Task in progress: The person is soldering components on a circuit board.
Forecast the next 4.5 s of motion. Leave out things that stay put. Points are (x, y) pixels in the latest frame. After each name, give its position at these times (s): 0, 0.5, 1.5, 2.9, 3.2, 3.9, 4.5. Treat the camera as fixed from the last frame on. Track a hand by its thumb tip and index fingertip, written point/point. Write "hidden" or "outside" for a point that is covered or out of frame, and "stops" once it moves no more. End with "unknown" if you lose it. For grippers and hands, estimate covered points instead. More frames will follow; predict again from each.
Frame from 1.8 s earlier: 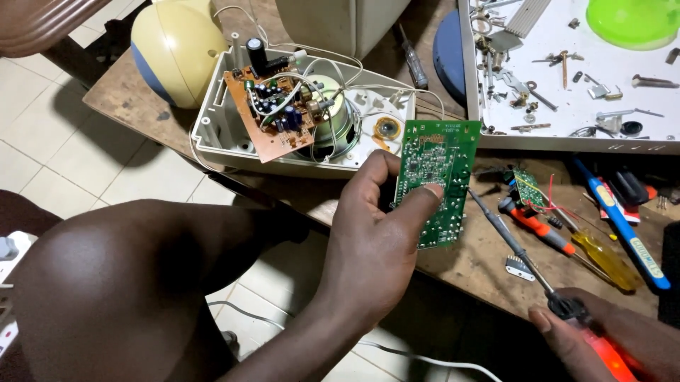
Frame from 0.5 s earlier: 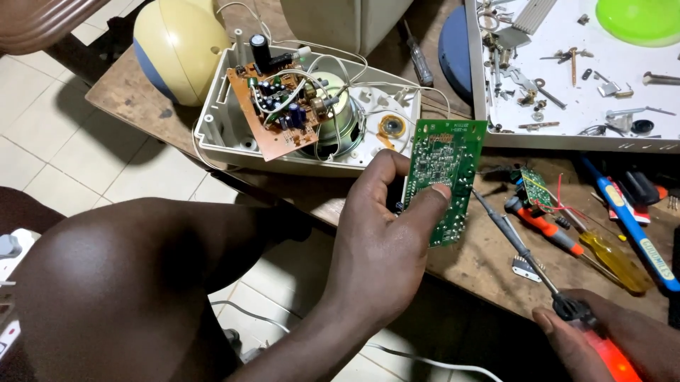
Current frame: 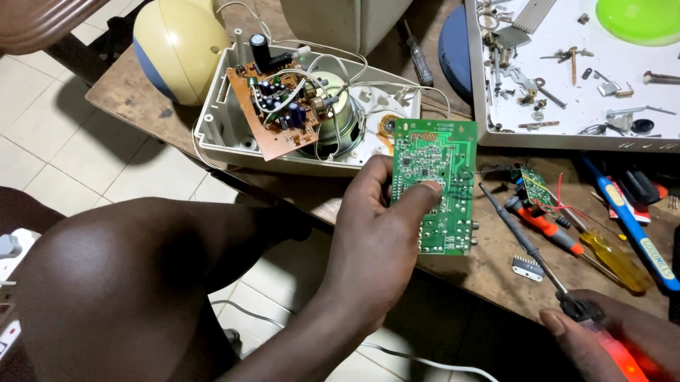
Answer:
green and yellow circuit board: (435, 187) (470, 220) (526, 289) (528, 265) (525, 267) (551, 292) (566, 321)
soldering iron with translucent light-up handle: (574, 306) (609, 282) (634, 283) outside outside stops
left hand: (429, 192)/(435, 181) (457, 196)/(467, 199) (522, 255)/(550, 271) (484, 199)/(580, 221) (475, 198)/(581, 218) (431, 177)/(585, 250) (470, 185)/(614, 279)
right hand: (571, 326)/(558, 308) (566, 315)/(574, 294) (566, 329)/(574, 293) (614, 303)/(611, 287) (625, 299)/(627, 283) (634, 297)/(634, 281) (628, 297)/(634, 278)

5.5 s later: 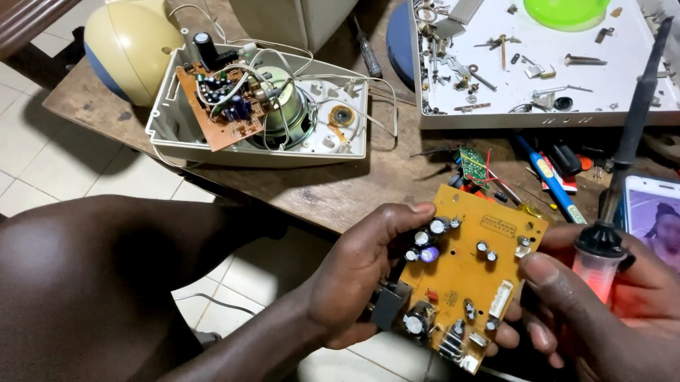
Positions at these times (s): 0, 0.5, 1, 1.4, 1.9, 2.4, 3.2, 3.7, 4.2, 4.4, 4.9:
green and yellow circuit board: (467, 276) (468, 271) (472, 259) (455, 241) (386, 208) (381, 206) (429, 252) (436, 247) (447, 265) (445, 266) (430, 284)
soldering iron with translucent light-up handle: (600, 240) (588, 229) (584, 232) (569, 236) (543, 237) (487, 241) (548, 230) (564, 227) (571, 232) (573, 235) (551, 258)
small black multi-pin IC chip: hidden hidden hidden hidden (469, 248) (469, 248) (484, 241) (490, 246) (483, 247) (479, 241) (459, 238)
left hand: (414, 208)/(447, 237) (416, 219)/(449, 244) (438, 243)/(472, 240) (435, 230)/(469, 222) (382, 186)/(396, 186) (368, 178)/(391, 179) (426, 240)/(415, 194) (433, 253)/(444, 175) (457, 259)/(462, 252) (455, 253)/(460, 252) (433, 230)/(445, 237)
right hand: (541, 267)/(548, 245) (541, 252)/(540, 238) (538, 255)/(540, 238) (520, 254)/(519, 238) (503, 267)/(509, 252) (479, 270)/(497, 249) (492, 263)/(507, 246) (507, 265)/(517, 239) (504, 266)/(515, 238) (501, 264)/(514, 243) (487, 273)/(512, 252)

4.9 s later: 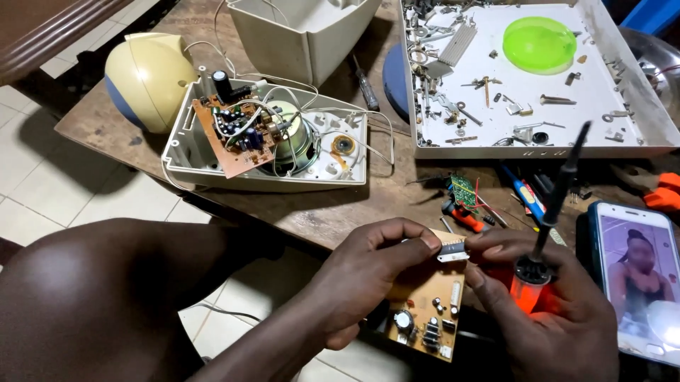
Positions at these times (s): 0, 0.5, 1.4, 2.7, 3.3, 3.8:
green and yellow circuit board: (427, 294) (434, 292) (433, 282) (395, 232) (400, 230) (403, 229)
soldering iron with translucent light-up handle: (533, 268) (541, 254) (517, 267) (548, 249) (542, 249) (517, 251)
small black multi-pin IC chip: (453, 251) (463, 249) (456, 260) (473, 254) (469, 252) (458, 256)
left hand: (430, 244)/(439, 251) (436, 261)/(444, 258) (436, 274)/(428, 229) (404, 258)/(367, 170) (399, 262)/(386, 175) (395, 255)/(398, 198)
right hand: (478, 283)/(499, 264) (482, 271)/(498, 256) (472, 277)/(490, 267) (494, 265)/(499, 266) (489, 263)/(495, 264) (480, 263)/(490, 264)

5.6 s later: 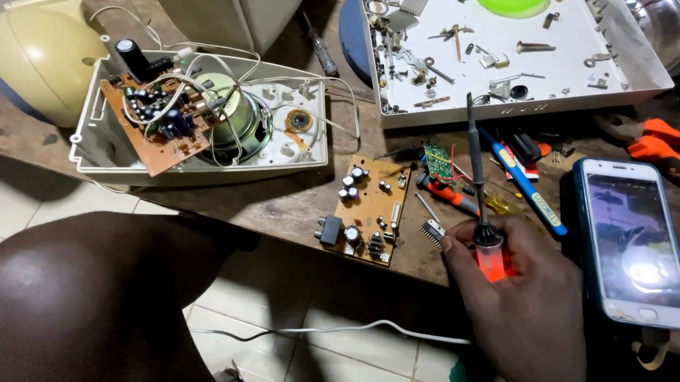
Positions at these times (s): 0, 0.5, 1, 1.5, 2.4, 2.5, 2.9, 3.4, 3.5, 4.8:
soldering iron with translucent light-up handle: (487, 235) (474, 244) (485, 236) (540, 241) (461, 284) (457, 285) (452, 282) (455, 285) (454, 285) (445, 287)
small black multi-pin IC chip: (433, 232) (434, 236) (429, 248) (425, 256) (333, 200) (325, 196) (343, 198) (341, 195) (349, 199) (350, 197)
right hand: (453, 252)/(464, 246) (442, 258)/(460, 238) (447, 265)/(455, 261) (454, 280)/(498, 281) (425, 294)/(461, 306) (423, 295)/(462, 308) (422, 292)/(456, 304) (425, 295)/(454, 304) (421, 292)/(453, 303) (409, 298)/(436, 300)

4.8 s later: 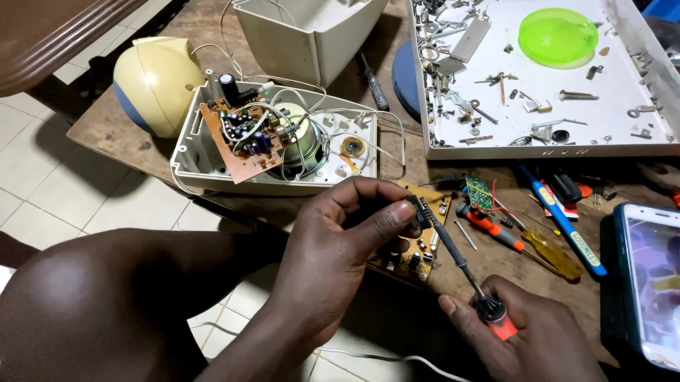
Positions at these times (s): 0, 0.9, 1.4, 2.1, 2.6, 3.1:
soldering iron with translucent light-up handle: (489, 308) (483, 306) (484, 306) (485, 306) (543, 281) hidden
small black multi-pin IC chip: (419, 212) (413, 209) (412, 210) (415, 213) (483, 271) (513, 252)
left hand: (407, 215)/(408, 204) (399, 212)/(401, 206) (400, 211)/(399, 208) (403, 217)/(403, 213) (416, 298)/(428, 299) outside
right hand: (453, 315)/(479, 320) (452, 308)/(482, 323) (457, 304)/(487, 320) (455, 303)/(486, 318) (485, 293)/(483, 288) (514, 266)/(511, 265)

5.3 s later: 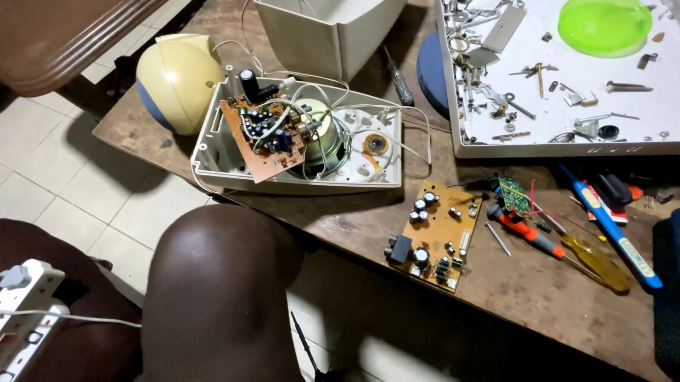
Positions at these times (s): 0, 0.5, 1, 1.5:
soldering iron with translucent light-up handle: hidden (367, 365) (501, 287) (374, 351)

